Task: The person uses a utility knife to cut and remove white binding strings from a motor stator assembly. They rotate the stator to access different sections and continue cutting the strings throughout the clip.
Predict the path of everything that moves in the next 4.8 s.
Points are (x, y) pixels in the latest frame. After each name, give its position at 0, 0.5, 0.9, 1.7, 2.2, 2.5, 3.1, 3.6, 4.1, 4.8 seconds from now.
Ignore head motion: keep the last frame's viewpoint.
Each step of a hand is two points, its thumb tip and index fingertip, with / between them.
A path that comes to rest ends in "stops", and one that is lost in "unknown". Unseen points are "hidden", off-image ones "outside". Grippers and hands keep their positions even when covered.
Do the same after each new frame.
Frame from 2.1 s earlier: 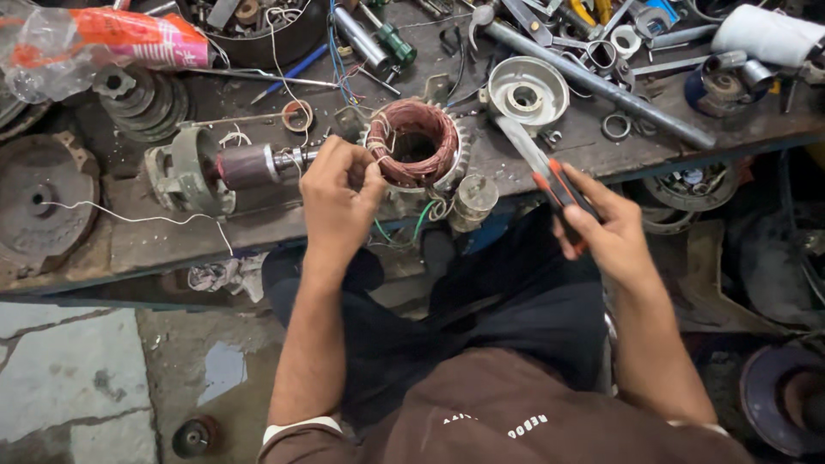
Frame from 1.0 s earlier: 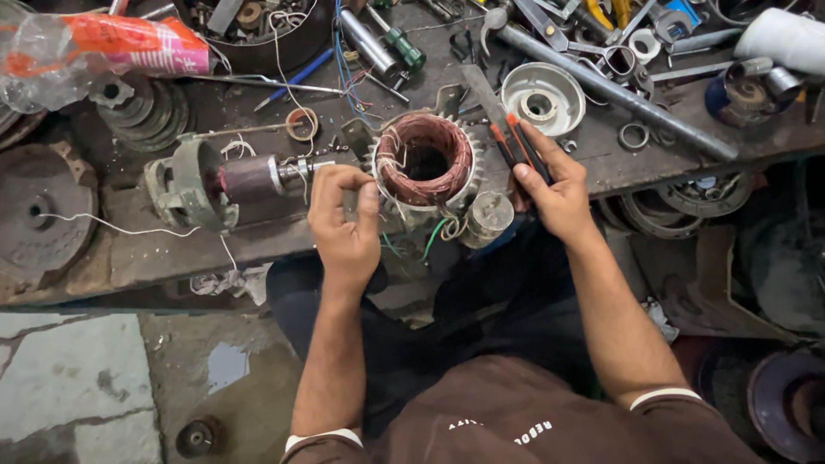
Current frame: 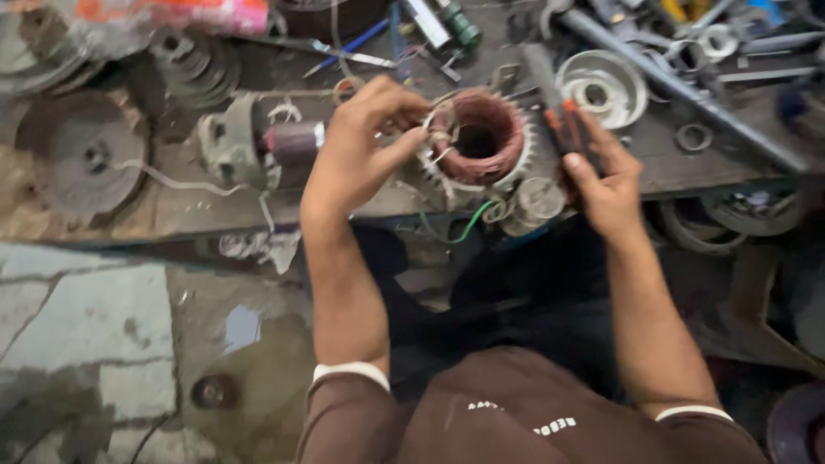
left hand: (421, 137)/(422, 114) (442, 169)/(436, 136) (462, 181)/(440, 166) (443, 141)/(436, 130) (445, 119)/(440, 84) (434, 106)/(423, 50) (430, 120)/(443, 100) (429, 147)/(422, 134) (434, 158)/(429, 146) (436, 150)/(424, 143)
right hand: (569, 158)/(580, 107) (580, 156)/(594, 110) (580, 155)/(596, 113) (579, 158)/(596, 114) (570, 166)/(585, 118) stops

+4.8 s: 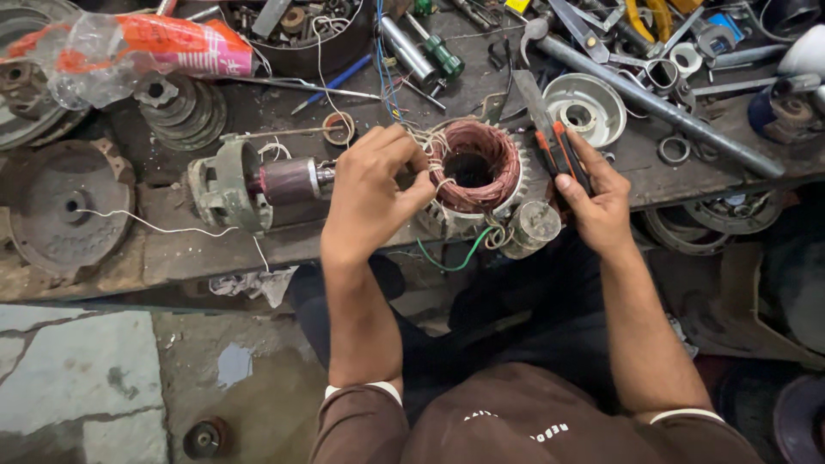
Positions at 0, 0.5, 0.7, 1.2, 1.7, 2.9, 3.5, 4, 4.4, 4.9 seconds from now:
orange and black utility knife: (552, 137) (549, 133) (586, 131) (548, 210) (571, 193) (537, 171) (532, 189) (522, 182) (532, 193) (516, 192)
motor stator with copper windings: (472, 174) (472, 174) (472, 174) (472, 174) (472, 174) (498, 158) (492, 160) stops
left hand: (428, 176)/(415, 169) (438, 198)/(422, 185) (433, 190)/(423, 180) (422, 140)/(414, 137) (410, 158)/(397, 128) (520, 191)/(445, 114) (456, 150)/(446, 140) (452, 141)/(444, 139) (450, 139)/(440, 143) (446, 137)/(438, 144)
right hand: (559, 179)/(569, 132) (560, 177)/(571, 128) (587, 174)/(601, 123) (586, 251)/(576, 198) (599, 235)/(597, 186) (569, 214)/(561, 167) (565, 229)/(554, 184) (555, 222)/(543, 176) (568, 235)/(547, 183) (553, 241)/(530, 188)

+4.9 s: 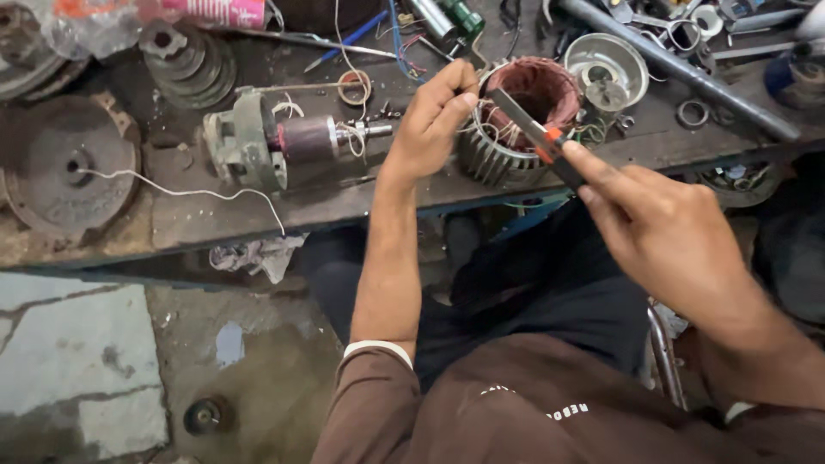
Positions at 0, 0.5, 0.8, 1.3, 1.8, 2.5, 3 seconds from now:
orange and black utility knife: (550, 146) (534, 134) (542, 143) (541, 135) (531, 134) stops
left hand: (473, 96)/(463, 105) (469, 93)/(461, 103) (473, 90)/(463, 95) (481, 116)/(458, 123) (450, 79)/(445, 102) (460, 75)/(458, 96) (462, 77)/(457, 96)
right hand: (585, 197)/(568, 141) (569, 187)/(549, 130) (571, 187)/(555, 132) (568, 179)/(552, 125) (565, 176)/(547, 122) (567, 183)/(545, 130) (570, 180)/(540, 127)

